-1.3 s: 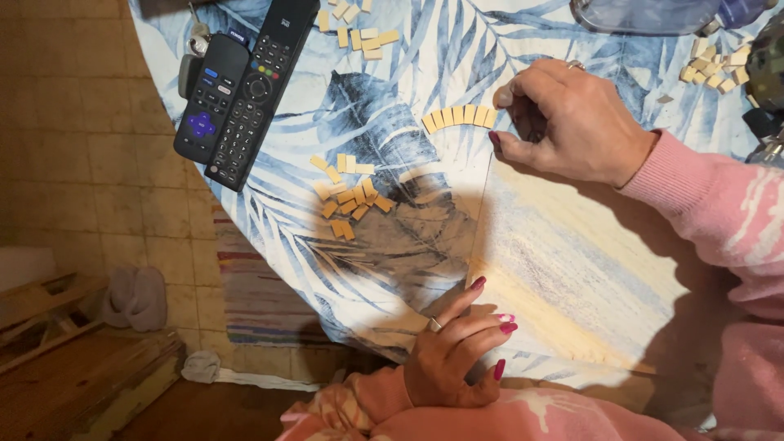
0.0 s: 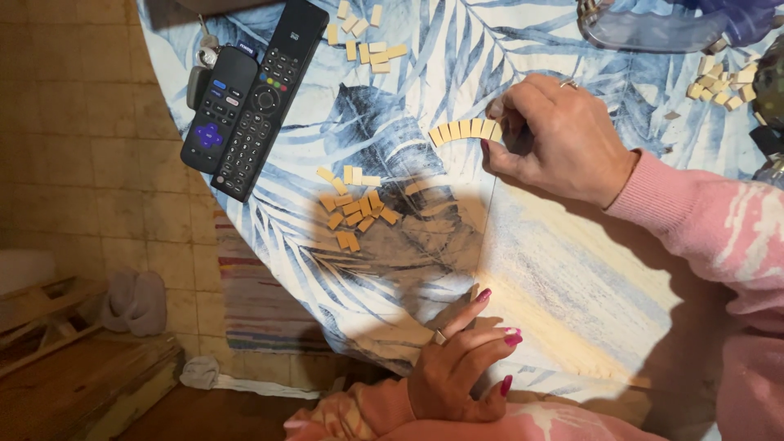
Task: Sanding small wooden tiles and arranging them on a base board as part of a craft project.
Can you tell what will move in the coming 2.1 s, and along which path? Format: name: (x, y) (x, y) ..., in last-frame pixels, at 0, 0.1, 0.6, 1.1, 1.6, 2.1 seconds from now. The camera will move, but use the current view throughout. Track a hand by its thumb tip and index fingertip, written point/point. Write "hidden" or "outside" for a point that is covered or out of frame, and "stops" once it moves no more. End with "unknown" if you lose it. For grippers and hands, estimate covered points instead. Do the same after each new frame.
right hand: (485, 147)/(504, 116) (485, 148)/(504, 117) (495, 156)/(508, 115) (495, 154)/(509, 121) (496, 159)/(512, 117) (498, 161)/(517, 117)

